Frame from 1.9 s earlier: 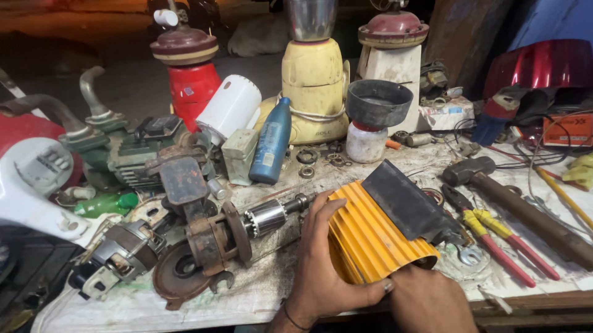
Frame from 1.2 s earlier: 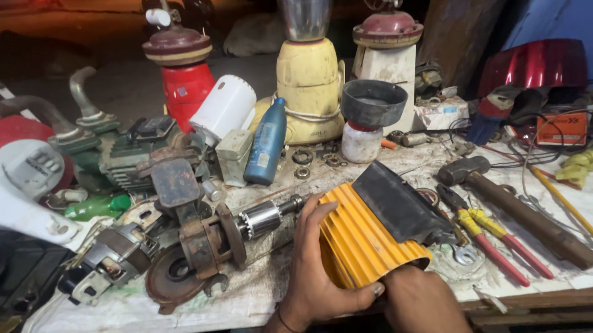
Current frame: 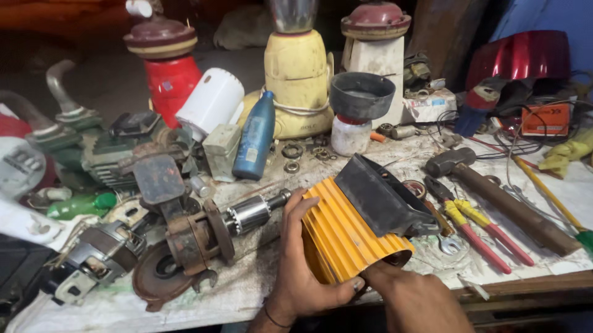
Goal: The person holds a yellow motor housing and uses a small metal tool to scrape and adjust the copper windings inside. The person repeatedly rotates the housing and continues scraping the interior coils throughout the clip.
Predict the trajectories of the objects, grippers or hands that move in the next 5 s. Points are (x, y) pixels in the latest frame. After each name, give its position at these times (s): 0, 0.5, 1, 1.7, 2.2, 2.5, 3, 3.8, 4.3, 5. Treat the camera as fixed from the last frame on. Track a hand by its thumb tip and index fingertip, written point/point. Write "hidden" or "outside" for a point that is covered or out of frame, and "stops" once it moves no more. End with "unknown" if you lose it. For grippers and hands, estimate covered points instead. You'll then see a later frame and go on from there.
right hand: (393, 301)/(376, 274) (393, 285)/(369, 268) (404, 290)/(383, 267) (392, 283)/(382, 263) (385, 290)/(380, 281) (382, 293)/(378, 280) (379, 303)/(374, 291) (372, 304)/(364, 283) (370, 308)/(365, 290) (372, 307)/(355, 289)

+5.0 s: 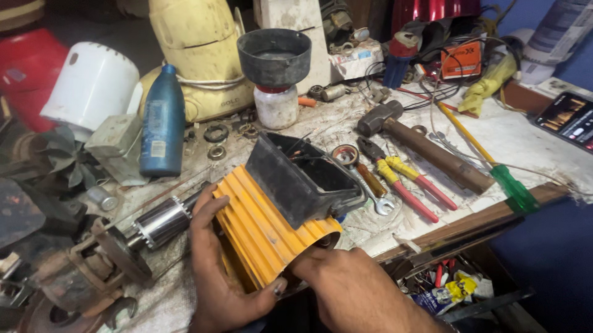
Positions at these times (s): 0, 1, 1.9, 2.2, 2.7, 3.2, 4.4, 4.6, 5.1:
yellow motor housing with black top: (276, 211) (285, 207) (283, 211) (284, 211) (283, 209) (283, 211) (264, 210) (257, 209) (248, 204)
left hand: (281, 275)/(221, 195) (290, 270)/(231, 189) (290, 271)/(231, 192) (291, 273)/(231, 194) (292, 274)/(229, 194) (291, 271)/(230, 195) (248, 254)/(195, 182) (229, 254)/(187, 183) (214, 241)/(177, 183)
right hand: (320, 286)/(302, 271) (329, 271)/(295, 251) (337, 281)/(339, 269) (344, 280)/(349, 273) (336, 274)/(345, 262) (330, 270)/(312, 253) (398, 256)/(386, 231) (382, 260)/(380, 235) (374, 262)/(381, 231)

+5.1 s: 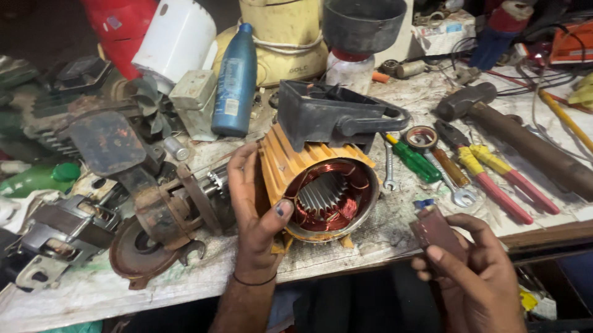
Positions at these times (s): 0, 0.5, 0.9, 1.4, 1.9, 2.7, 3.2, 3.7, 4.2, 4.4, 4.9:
yellow motor housing with black top: (321, 168) (320, 167) (321, 168) (319, 169) (321, 170) (326, 169) (335, 169) (351, 181) stops
folded reddish-brown sandpaper: (438, 237) (446, 240) (439, 241) (438, 233) (427, 224) (350, 202) hidden hidden hidden hidden hidden
left hand: (289, 199)/(250, 139) (291, 201)/(253, 138) (290, 200)/(253, 139) (294, 201)/(256, 137) (296, 203)/(256, 137) (308, 214)/(263, 140) (327, 229)/(275, 148) (352, 248)/(289, 159) stops
right hand: (437, 253)/(448, 222) (440, 253)/(457, 222) (473, 242)/(447, 220) (439, 250)/(449, 216) (434, 242)/(444, 218) (388, 253)/(378, 210) (369, 239)/(371, 207) (377, 246)/(378, 232) (378, 252)/(381, 238) (379, 253)/(380, 236) (381, 255)/(379, 228)

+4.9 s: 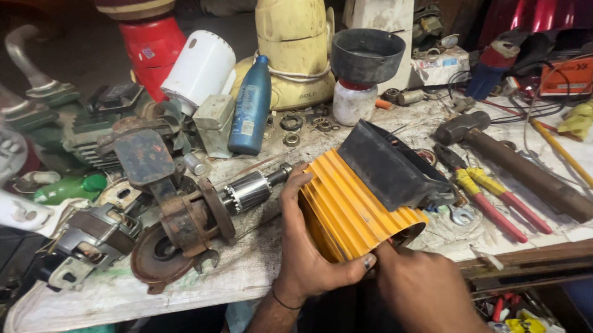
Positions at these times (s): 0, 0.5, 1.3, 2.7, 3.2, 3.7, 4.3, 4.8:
right hand: (388, 270)/(385, 243) (387, 261)/(398, 251) (390, 262)/(390, 237) (392, 274)/(393, 252) (410, 268)/(401, 248) (405, 264)/(396, 238) (407, 260)/(409, 252) (394, 264)/(390, 248)

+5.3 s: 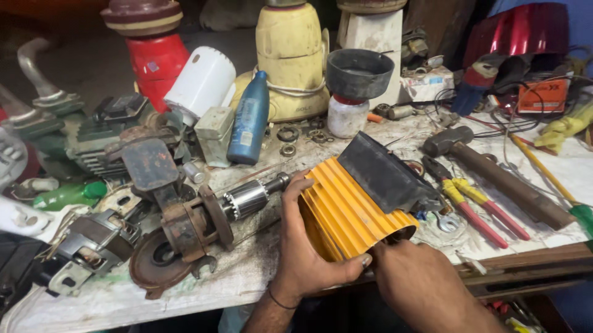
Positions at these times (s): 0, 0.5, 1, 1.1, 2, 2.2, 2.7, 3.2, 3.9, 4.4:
right hand: (387, 267)/(386, 258) (403, 271)/(399, 264) (402, 272)/(401, 267) (401, 276)/(404, 275) (390, 272)/(388, 262) (381, 267)/(385, 265) (375, 269)/(376, 264) (388, 277)/(384, 264) (377, 271)/(376, 275) (392, 277)/(387, 266)

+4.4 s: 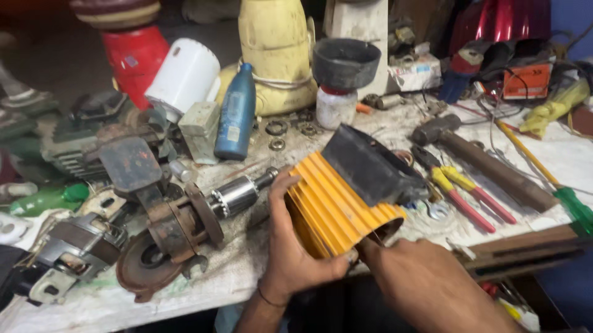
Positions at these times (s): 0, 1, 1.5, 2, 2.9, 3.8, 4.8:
yellow motor housing with black top: (346, 195) (343, 190) (329, 184) (328, 183) (321, 183) stops
folded reddish-brown sandpaper: hidden (459, 269) (444, 157) stops
left hand: (350, 249)/(295, 173) (338, 243)/(289, 170) (319, 222)/(274, 158) (315, 223)/(272, 157) (298, 217)/(265, 156) (300, 218)/(264, 159) (305, 221)/(266, 163)
right hand: (385, 266)/(380, 256) (490, 298)/(465, 275) (424, 237)/(431, 203) (304, 296)/(328, 221) (317, 293)/(323, 219) (318, 306)/(325, 226) (336, 219)/(372, 195)

